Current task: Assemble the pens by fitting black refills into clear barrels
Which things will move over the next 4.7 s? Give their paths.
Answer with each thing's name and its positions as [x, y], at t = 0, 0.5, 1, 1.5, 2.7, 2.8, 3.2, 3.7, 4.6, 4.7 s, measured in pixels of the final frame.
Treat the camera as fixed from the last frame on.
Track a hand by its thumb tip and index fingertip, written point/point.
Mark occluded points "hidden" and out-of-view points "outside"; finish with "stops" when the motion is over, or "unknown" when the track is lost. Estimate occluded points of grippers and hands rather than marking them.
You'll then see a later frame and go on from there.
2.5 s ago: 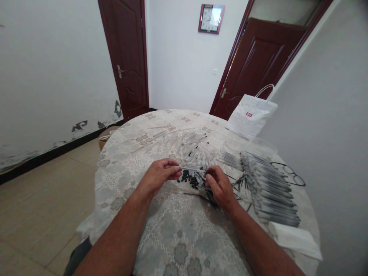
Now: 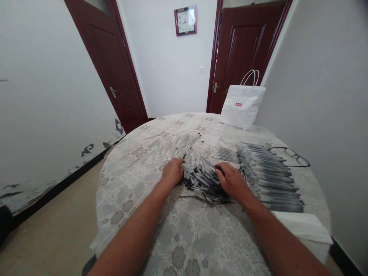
clear pen with black refill: [207, 163] [207, 163] [200, 166] [193, 170] [194, 169] [194, 170] [193, 169] [196, 175] [222, 155] [222, 156]
left hand: [183, 167]/[185, 163] [176, 169]/[179, 168] [180, 161]/[181, 161] [177, 158]/[178, 156] [185, 162]/[186, 161] [185, 161]/[186, 161] [186, 161]/[187, 160] [194, 172]/[197, 168] [183, 160]/[185, 163] [183, 160]/[185, 163]
right hand: [218, 171]/[214, 169] [218, 170]/[215, 169] [210, 175]/[207, 172] [204, 181]/[202, 177] [204, 178]/[201, 175] [203, 179]/[200, 174] [201, 176]/[202, 179] [201, 182]/[200, 182] [228, 159]/[226, 161] [229, 160]/[227, 161]

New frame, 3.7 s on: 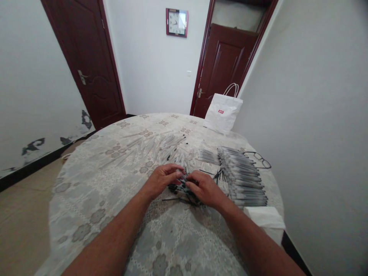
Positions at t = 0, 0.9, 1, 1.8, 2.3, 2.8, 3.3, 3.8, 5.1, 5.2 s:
clear pen with black refill: [183, 178] [206, 159] [206, 159] [204, 157] hidden hidden hidden hidden hidden hidden
left hand: [182, 175]/[184, 171] [170, 162]/[171, 166] [171, 162]/[171, 166] [171, 163]/[172, 166] [171, 162]/[172, 166] [173, 166]/[174, 169] [175, 169]/[176, 172] [176, 170]/[177, 173] [169, 167]/[170, 171] [167, 167]/[168, 170]
right hand: [187, 184]/[186, 185] [211, 162]/[209, 164] [212, 163]/[210, 164] [210, 161]/[208, 161] [204, 164]/[201, 149] [204, 163]/[199, 150] [204, 161]/[197, 150] [205, 158]/[197, 149] [185, 166]/[179, 165] [184, 168]/[177, 166]

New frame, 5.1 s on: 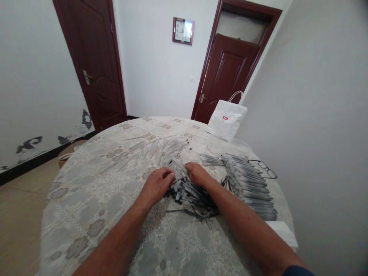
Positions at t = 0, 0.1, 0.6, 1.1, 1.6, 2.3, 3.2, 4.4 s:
black pen refill: hidden hidden hidden hidden hidden hidden [208, 189] [198, 173]
left hand: [176, 175]/[176, 178] [174, 174]/[174, 177] [174, 169]/[173, 167] [167, 164]/[166, 168] [171, 164]/[169, 169] [165, 162]/[166, 164] [160, 160]/[161, 160] [162, 161]/[164, 161]
right hand: [190, 173]/[183, 171] [189, 175]/[182, 173] [186, 177]/[177, 173] [198, 157]/[195, 155] [197, 159]/[198, 154] [225, 183]/[219, 180] [214, 196]/[209, 196] [215, 171]/[214, 169]

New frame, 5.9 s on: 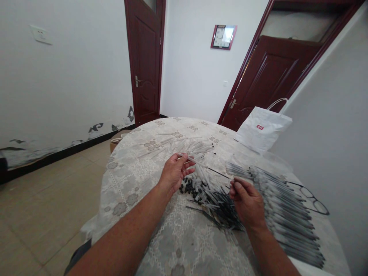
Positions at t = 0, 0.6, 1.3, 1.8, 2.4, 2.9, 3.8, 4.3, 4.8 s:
clear pen barrel: [191, 161] [206, 178] [196, 165] [187, 159] [183, 158] [184, 158] [186, 156] [197, 168] [193, 171]
black pen refill: [218, 172] [213, 191] hidden hidden hidden hidden hidden hidden hidden
left hand: [189, 155]/[186, 158] [205, 170]/[204, 173] [195, 161]/[196, 164] [187, 156]/[189, 160] [184, 154]/[185, 158] [185, 154]/[186, 158] [187, 154]/[187, 157] [201, 169]/[198, 170] [197, 170]/[195, 172]
right hand: [236, 186]/[235, 181] [217, 199]/[219, 196] [224, 186]/[225, 188] [222, 184]/[218, 181] [195, 198]/[195, 199] [196, 197]/[197, 198] [191, 201]/[188, 199] [215, 182]/[214, 178] [209, 185]/[209, 182]

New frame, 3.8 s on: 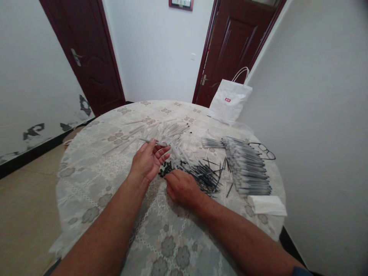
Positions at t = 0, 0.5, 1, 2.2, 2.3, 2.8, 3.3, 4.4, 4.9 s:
clear pen barrel: [155, 143] [168, 152] [166, 155] [170, 160] [170, 159] [170, 160] [170, 159] [169, 159] [175, 159]
left hand: [156, 140]/[157, 143] [173, 151]/[171, 153] [169, 154]/[168, 156] [175, 159]/[171, 159] [174, 159]/[171, 159] [174, 158]/[170, 158] [174, 159]/[171, 159] [176, 159]/[172, 159] [181, 162]/[178, 164]
right hand: [170, 184]/[167, 182] [189, 160]/[187, 157] [184, 165]/[184, 161] [187, 163]/[186, 174] [187, 164]/[185, 168] [188, 165]/[186, 168] [187, 165]/[186, 165] [186, 166]/[185, 171] [188, 164]/[184, 164]

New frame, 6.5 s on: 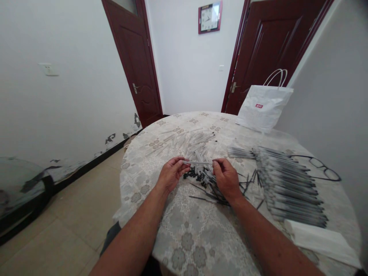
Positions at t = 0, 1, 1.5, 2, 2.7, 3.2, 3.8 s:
clear pen barrel: [200, 163] [190, 168] [193, 175] [234, 150] [234, 152] [235, 155] [235, 155]
left hand: [184, 162]/[184, 159] [182, 159]/[183, 157] [192, 162]/[193, 161] [186, 162]/[188, 162] [184, 161]/[187, 162] [178, 158]/[181, 158] [181, 161]/[183, 161]
right hand: [215, 163]/[213, 164] [198, 176]/[196, 179] [196, 180]/[187, 177] [243, 158]/[242, 159] [241, 156]/[241, 156] [246, 157]/[244, 158] [209, 168]/[213, 167]

